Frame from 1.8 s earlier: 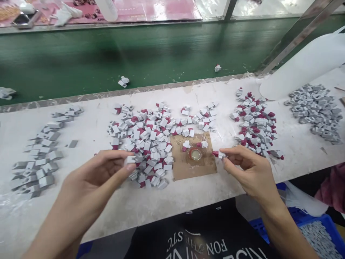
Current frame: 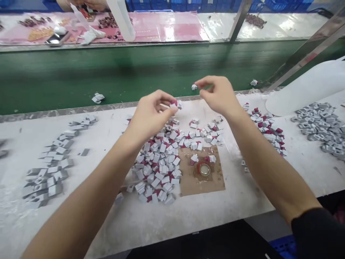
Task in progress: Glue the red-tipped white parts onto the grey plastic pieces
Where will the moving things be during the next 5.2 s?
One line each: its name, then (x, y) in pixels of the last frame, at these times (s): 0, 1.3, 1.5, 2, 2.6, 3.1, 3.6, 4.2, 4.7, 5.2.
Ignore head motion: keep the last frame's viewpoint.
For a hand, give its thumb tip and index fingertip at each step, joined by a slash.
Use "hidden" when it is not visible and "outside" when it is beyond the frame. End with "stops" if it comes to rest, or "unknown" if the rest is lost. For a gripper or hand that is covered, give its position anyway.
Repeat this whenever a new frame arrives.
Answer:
red-tipped white part: (178, 104) (72, 111) stops
grey plastic piece: (173, 107) (66, 112) stops
red-tipped white part: (195, 87) (221, 180) (220, 180) (211, 177) (221, 179) (233, 173) (204, 147) (185, 87) (162, 94) (162, 94)
grey plastic piece: hidden hidden (71, 164) (90, 159) (178, 166) (224, 171) (189, 146) (171, 117) (158, 95) (158, 95)
red-tipped white part: (254, 83) (254, 83) (254, 83) (254, 83) (254, 83) (254, 83) (254, 83) (206, 104) hidden hidden
left hand: (177, 111)/(178, 106) (130, 159)/(132, 152) (87, 155)/(81, 154) (100, 158)/(92, 160) (183, 168)/(183, 161) (224, 173)/(227, 167) (193, 148)/(193, 141) (186, 93)/(185, 90) (136, 114)/(142, 108) (93, 121)/(94, 122)
right hand: (197, 97)/(189, 90) (229, 184)/(225, 179) (227, 184)/(222, 180) (218, 179)/(212, 178) (223, 178)/(220, 176) (231, 173)/(232, 167) (198, 142)/(192, 134) (203, 106)/(202, 102) unknown

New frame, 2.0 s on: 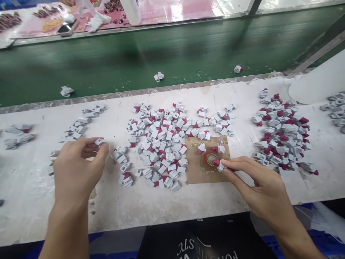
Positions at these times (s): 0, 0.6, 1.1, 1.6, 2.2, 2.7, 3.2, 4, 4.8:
red-tipped white part: (219, 165) (230, 166) (244, 160) (212, 124) (193, 68) (167, 69) stops
grey plastic piece: (100, 142) (184, 150) (237, 156) (196, 129) (176, 96) (162, 72) stops
red-tipped white part: (238, 69) (238, 69) (238, 69) (238, 69) (216, 88) hidden hidden (220, 162) (227, 165)
grey plastic piece: hidden hidden hidden hidden hidden hidden (96, 108) (122, 127) (170, 139)
left hand: (109, 143)/(102, 144) (189, 154)/(189, 147) (235, 161)/(239, 155) (200, 133)/(201, 126) (194, 77)/(194, 74) (141, 100)/(147, 94) (101, 107)/(103, 108) (123, 130)/(119, 128) unknown
right hand: (226, 169)/(220, 167) (232, 168)/(230, 164) (243, 162)/(245, 155) (206, 126)/(200, 118) (213, 90)/(212, 87) unknown

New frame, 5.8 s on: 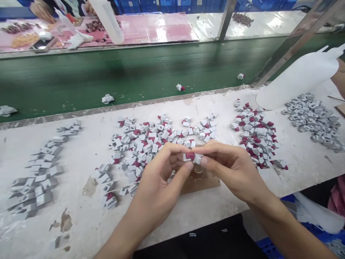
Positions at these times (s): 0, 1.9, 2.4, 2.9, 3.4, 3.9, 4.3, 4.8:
red-tipped white part: (195, 158) (72, 92) stops
grey plastic piece: (187, 158) (65, 97) stops
red-tipped white part: (181, 88) (201, 170) (199, 170) (213, 162) (218, 160) (192, 150) (147, 90) (177, 83)
grey plastic piece: hidden (82, 133) (110, 139) (148, 147) (206, 160) (184, 151) (147, 96) (150, 94)
red-tipped white part: (240, 76) (240, 76) (240, 76) (240, 76) (240, 76) (240, 76) (170, 85) (211, 134)
left hand: (192, 160)/(194, 157) (85, 135)/(80, 132) unknown
right hand: (197, 160)/(189, 154) (210, 174)/(203, 167) (209, 174)/(200, 169) (220, 161)/(216, 153) (221, 159)/(216, 153) (192, 153)/(185, 143) (173, 91)/(166, 85) (208, 134)/(206, 132)

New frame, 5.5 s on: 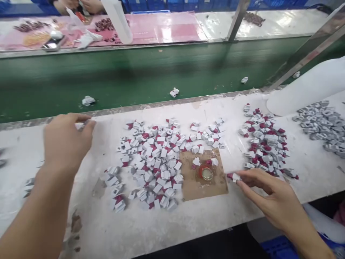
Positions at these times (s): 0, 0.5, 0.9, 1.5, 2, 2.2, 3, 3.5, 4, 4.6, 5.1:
red-tipped white part: (233, 176) (216, 177) (226, 178) (241, 176) (200, 135) (191, 110) (184, 102) (175, 93) stops
grey plastic piece: (81, 125) (107, 134) (142, 145) (224, 171) (191, 137) (184, 110) (177, 106) (169, 100) stops
red-tipped white part: (244, 80) (244, 80) (244, 80) (244, 80) (244, 80) (212, 84) (250, 112) (208, 171) (221, 185) (215, 185) (219, 184)
grey plastic piece: hidden hidden hidden hidden hidden hidden hidden hidden (71, 138) (98, 148) (108, 140)
right hand: (238, 179)/(233, 175) (221, 180)/(215, 177) (226, 177)/(222, 173) (234, 171)/(230, 165) (213, 118)/(205, 110) (207, 86)/(202, 79) (249, 106)/(243, 110) (220, 169)/(213, 160) (225, 183)/(219, 179) (221, 182)/(210, 181) (221, 181)/(210, 182)

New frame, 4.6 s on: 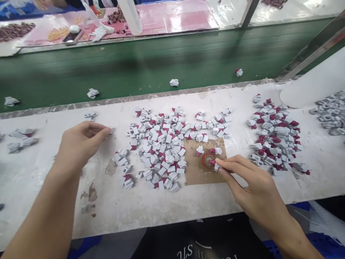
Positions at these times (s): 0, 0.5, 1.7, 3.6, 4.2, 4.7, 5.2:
red-tipped white part: (215, 165) (220, 164) (206, 116) (98, 86) stops
grey plastic piece: (110, 131) (116, 122) (191, 120) (93, 88) stops
red-tipped white part: (239, 73) (239, 73) (239, 73) (235, 159) (215, 160) (221, 158) (235, 133)
grey plastic piece: hidden hidden hidden (88, 112) (105, 117) (121, 121) (214, 128)
left hand: (114, 128)/(107, 131) (127, 126)/(120, 123) (197, 123)/(197, 116) (101, 114)/(101, 110) (123, 122)/(124, 124) (127, 122)/(124, 124) (212, 136)/(214, 131)
right hand: (223, 169)/(212, 166) (222, 167)/(211, 167) (208, 107)/(201, 103) (240, 168)/(238, 160) (223, 168)/(212, 163) (225, 162)/(218, 159) (234, 139)/(232, 130)

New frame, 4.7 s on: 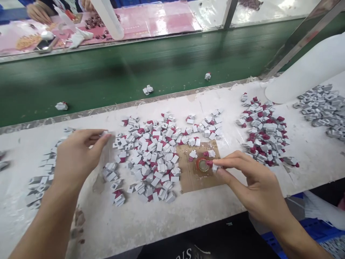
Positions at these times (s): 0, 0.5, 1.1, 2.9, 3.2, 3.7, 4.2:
red-tipped white part: (212, 165) (222, 142) (217, 148) (164, 81) stops
grey plastic piece: (105, 134) (199, 139) (210, 145) (153, 84) stops
red-tipped white part: (208, 76) (208, 76) (208, 76) hidden (212, 164) (208, 165) (221, 155)
left hand: (112, 134)/(109, 136) (202, 143)/(203, 137) (211, 148)/(215, 143) (75, 127)/(75, 128) (103, 126)/(98, 126) (107, 142)/(101, 140) unknown
right hand: (219, 166)/(211, 164) (223, 145)/(220, 136) (214, 150)/(212, 142) unknown

